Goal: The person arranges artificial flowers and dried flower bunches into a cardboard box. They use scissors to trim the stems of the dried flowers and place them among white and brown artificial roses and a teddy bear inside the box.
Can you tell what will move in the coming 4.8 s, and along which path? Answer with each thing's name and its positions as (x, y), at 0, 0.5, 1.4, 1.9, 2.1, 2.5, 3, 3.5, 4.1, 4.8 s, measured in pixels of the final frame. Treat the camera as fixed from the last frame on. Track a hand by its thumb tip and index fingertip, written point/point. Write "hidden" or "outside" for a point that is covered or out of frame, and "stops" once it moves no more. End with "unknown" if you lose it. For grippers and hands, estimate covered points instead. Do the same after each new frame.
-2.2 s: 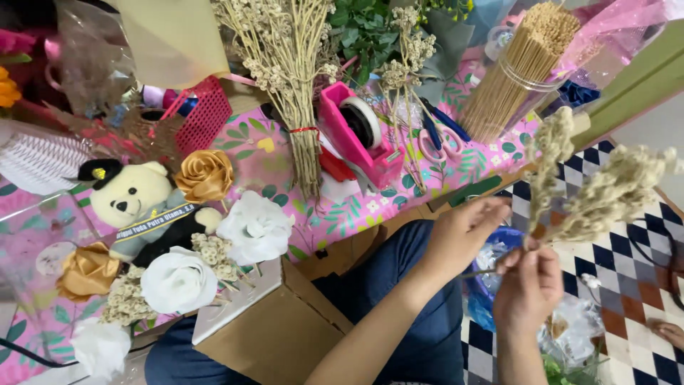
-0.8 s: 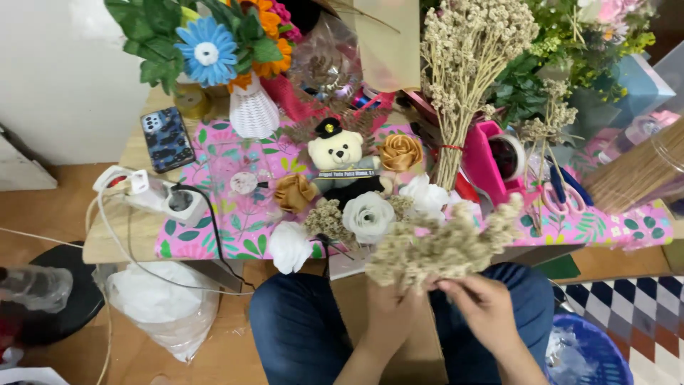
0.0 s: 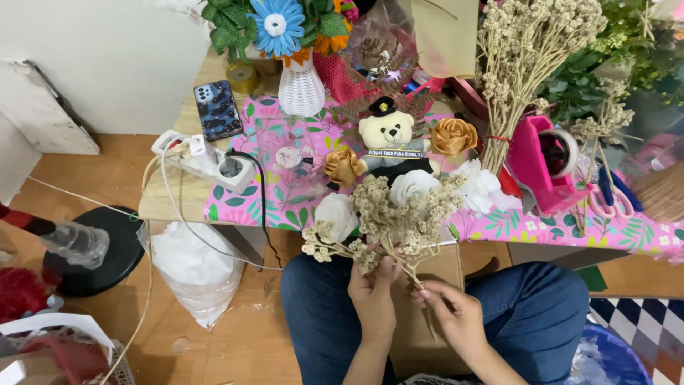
dried flower sprig: (390, 225) (364, 227) (365, 150) (353, 168) (375, 160) (571, 104) (617, 101) (583, 106) (552, 101) (568, 100)
blue-handled cutters: (612, 186) (612, 186) (612, 186) (612, 186) (612, 186) (612, 186) (612, 186) (612, 186) (612, 186) (658, 180)
left hand: (386, 259)/(378, 246) (368, 262)/(363, 249) (380, 274)/(378, 256) (422, 252)/(418, 249) (464, 241)/(468, 242) (560, 239)/(559, 235) (567, 209)/(570, 200) (557, 207)/(560, 192) (538, 209)/(537, 196) (555, 203)/(554, 188)
right hand: (424, 294)/(419, 288) (414, 285)/(408, 277) (409, 250)/(407, 247) (420, 265)/(415, 253) (470, 280)/(462, 266) (549, 269)/(551, 251) (593, 186)/(632, 178) (595, 190)/(625, 183) (609, 196)/(662, 186) (662, 176)/(640, 177)

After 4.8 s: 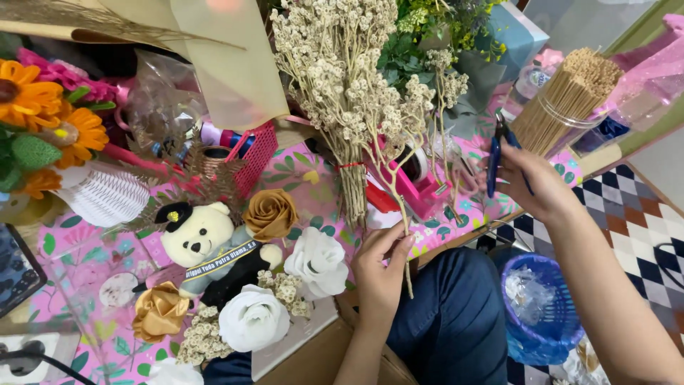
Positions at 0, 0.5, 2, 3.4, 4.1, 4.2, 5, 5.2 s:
dried flower sprig: (379, 123) (397, 126) (392, 135) (427, 111) (544, 221) (525, 285) (293, 305) (313, 299)
cardboard box with teddy bear and rose arrangement: (273, 326) (273, 326) (273, 326) (273, 326) (273, 326) (273, 326) (270, 333) (262, 355)
blue-handled cutters: (502, 148) (440, 263) (443, 280) (463, 149) stops
left hand: (411, 238)/(405, 221) (422, 253)/(413, 227) (431, 273)/(428, 244) (434, 239)/(435, 215) (417, 323)/(431, 322) (400, 354)/(413, 356) (285, 383)/(254, 348) outside/(239, 366)
right hand: (500, 152)/(485, 156) (450, 273)/(432, 253) (445, 287)/(434, 275) (440, 268)/(432, 246) (465, 302)/(451, 271) (421, 320)/(413, 305) (256, 374)/(258, 369) (274, 384)/(280, 383)

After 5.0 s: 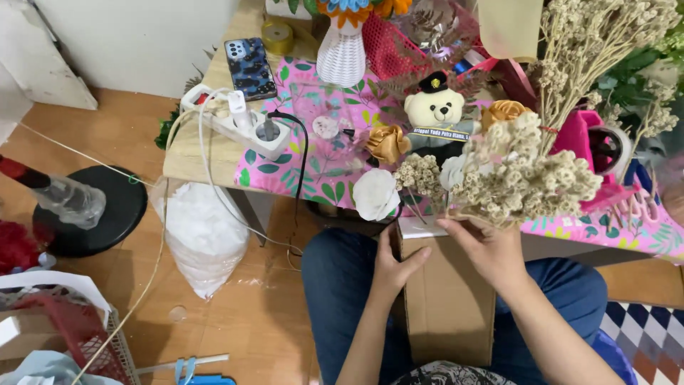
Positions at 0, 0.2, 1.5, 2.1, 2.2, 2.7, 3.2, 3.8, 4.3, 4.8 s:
dried flower sprig: (518, 180) (553, 177) (498, 217) (464, 225) (464, 208) (536, 263) (630, 238) (598, 229) (521, 275) (459, 258)
cardboard box with teddy bear and rose arrangement: (444, 209) (449, 213) (470, 221) (467, 217) (467, 217) (494, 221) (483, 219) (482, 214) (479, 212) (472, 212)
left hand: (431, 253)/(399, 224) (440, 261)/(399, 222) (459, 262)/(426, 214) (456, 263)/(427, 216) (457, 261)/(433, 220) (470, 250)/(456, 225) (463, 260)/(438, 221) (463, 258)/(441, 218) (465, 249)/(440, 226) (458, 255)/(429, 219)
right hand: (440, 222)/(445, 219) (457, 234)/(465, 235) (463, 244)/(467, 248) (459, 247)/(463, 259) (459, 244)/(461, 256) (489, 252)/(485, 254) (533, 242)/(529, 244) (491, 242)/(499, 260) (489, 247)/(483, 245) (473, 253)/(477, 256)

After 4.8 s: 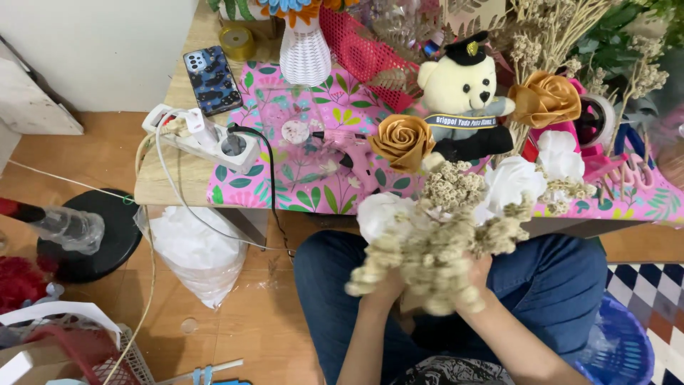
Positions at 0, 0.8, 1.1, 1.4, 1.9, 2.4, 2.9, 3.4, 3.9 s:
dried flower sprig: (436, 255) (430, 200) (420, 206) (418, 214) (424, 227) (456, 224) (461, 233) (443, 211) (457, 212)
cardboard box with teddy bear and rose arrangement: (449, 203) (441, 203) (439, 202) (443, 205) (438, 202) (437, 202) (435, 202) (434, 204) (449, 206)
left hand: (435, 251)/(404, 216) (432, 251)/(403, 208) (419, 240)/(400, 211) (428, 249)/(400, 217) (372, 212)/(359, 186) (422, 245)/(350, 205) (401, 244)/(352, 229) (396, 227)/(367, 211) (406, 223)/(378, 208)
right hand: (450, 247)/(454, 250) (443, 231)/(449, 221) (429, 234)/(436, 233) (436, 223)/(441, 237) (447, 243)/(453, 237) (442, 238)/(449, 230) (436, 239)/(443, 228) (429, 229)/(436, 216) (422, 260)/(430, 250)

